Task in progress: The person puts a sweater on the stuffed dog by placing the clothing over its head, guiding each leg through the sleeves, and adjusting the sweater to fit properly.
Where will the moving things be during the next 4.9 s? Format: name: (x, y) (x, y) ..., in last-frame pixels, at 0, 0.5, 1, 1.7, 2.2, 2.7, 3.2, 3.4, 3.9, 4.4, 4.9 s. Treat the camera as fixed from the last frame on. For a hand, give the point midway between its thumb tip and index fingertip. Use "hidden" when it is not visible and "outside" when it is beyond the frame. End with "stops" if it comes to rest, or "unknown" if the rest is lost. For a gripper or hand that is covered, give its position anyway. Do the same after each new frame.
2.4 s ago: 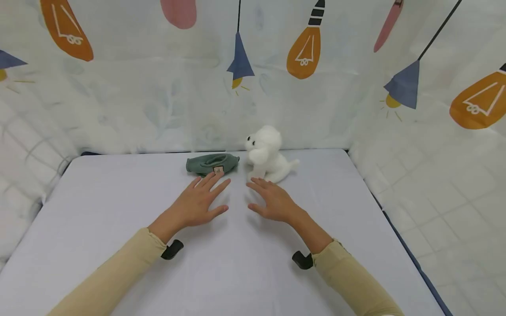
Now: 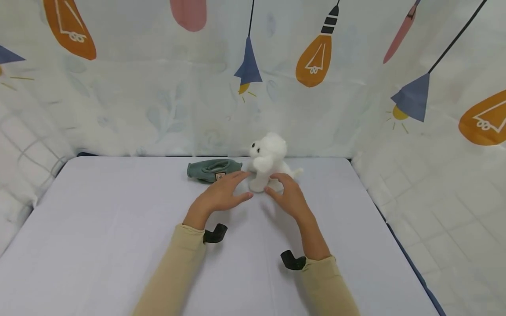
white stuffed dog: (270, 162) (270, 162) (270, 162) (270, 162) (269, 163) (268, 164) (266, 167) (268, 168) (271, 167) (265, 172) (260, 174)
right hand: (260, 184) (263, 180) (263, 178) (264, 177) (265, 172) (263, 170) (264, 174) (267, 175) (268, 171) (262, 176) (256, 179)

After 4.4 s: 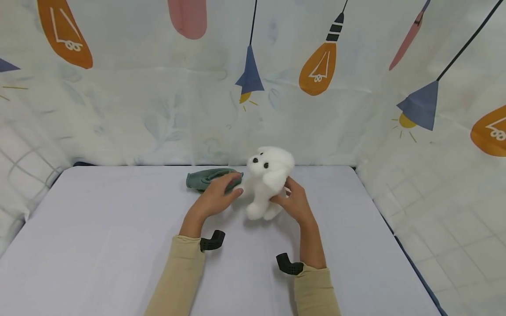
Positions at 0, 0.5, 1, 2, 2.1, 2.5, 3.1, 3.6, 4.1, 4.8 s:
white stuffed dog: (267, 182) (262, 184) (258, 186) (258, 182) (257, 181) (256, 181) (261, 181) (261, 187) (264, 191) (264, 191)
left hand: (233, 183) (236, 187) (235, 189) (238, 185) (239, 184) (240, 182) (243, 183) (240, 187) (214, 179) (207, 190)
right hand: (264, 187) (257, 190) (253, 194) (258, 185) (257, 185) (256, 183) (257, 187) (261, 189) (275, 184) (276, 182)

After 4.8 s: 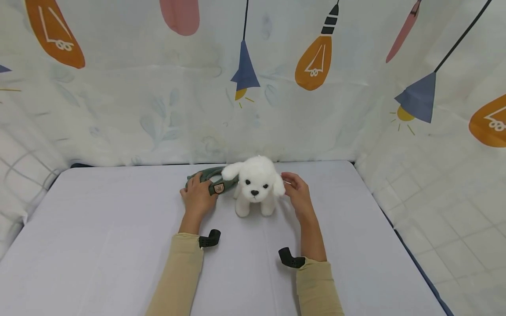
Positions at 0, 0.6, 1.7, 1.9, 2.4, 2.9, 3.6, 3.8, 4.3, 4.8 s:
small green sweater: (213, 181) (214, 168) (232, 154) (243, 155) (264, 172) (264, 179) (259, 182) (259, 185) (256, 188) (253, 191)
left hand: (205, 189) (202, 177) (216, 165) (225, 167) (249, 183) (257, 196) (243, 178) (242, 184) (240, 185) (238, 189)
right hand: (274, 179) (276, 175) (275, 167) (274, 167) (278, 162) (266, 168) (265, 177) (266, 177) (258, 184) (256, 188)

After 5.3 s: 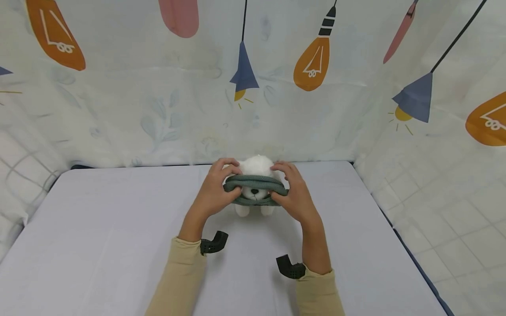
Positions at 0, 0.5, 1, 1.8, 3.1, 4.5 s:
white stuffed dog: (255, 186) (257, 184) (256, 184) (256, 185) (262, 193) (268, 205)
small green sweater: (255, 187) (254, 187) (251, 186) (255, 190) (258, 198) (258, 184)

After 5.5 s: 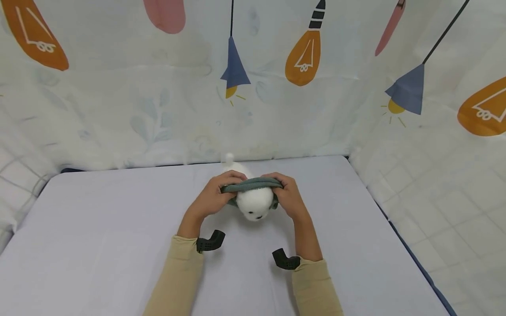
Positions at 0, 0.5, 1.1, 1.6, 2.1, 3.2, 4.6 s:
white stuffed dog: (252, 195) (250, 197) (249, 192) (249, 184) (250, 182) (250, 181) (245, 169)
small green sweater: (252, 185) (250, 181) (247, 178) (225, 185) (229, 188) (230, 191) (246, 176)
left hand: (234, 190) (230, 187) (225, 177) (228, 182) (230, 182) (229, 183) (224, 174)

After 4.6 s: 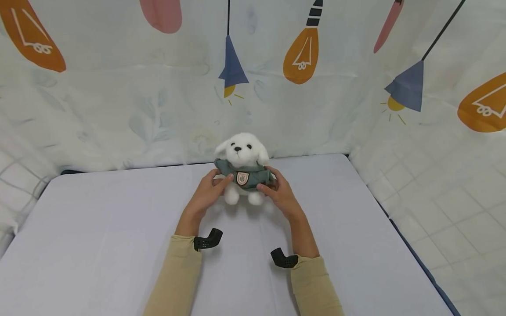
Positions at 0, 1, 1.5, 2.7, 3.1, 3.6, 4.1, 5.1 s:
white stuffed dog: (244, 169) (252, 170) (249, 170) (244, 169) (243, 167) (251, 167) stops
small green sweater: (245, 176) (254, 168) (253, 170) (249, 166) (249, 166) (254, 168) (259, 173) (256, 173)
left hand: (223, 173) (226, 175) (225, 175) (225, 179) (229, 181) (233, 179) (238, 183) (234, 184)
right hand: (253, 177) (262, 173) (261, 171) (261, 180) (240, 187) (240, 184) (247, 183) (246, 183)

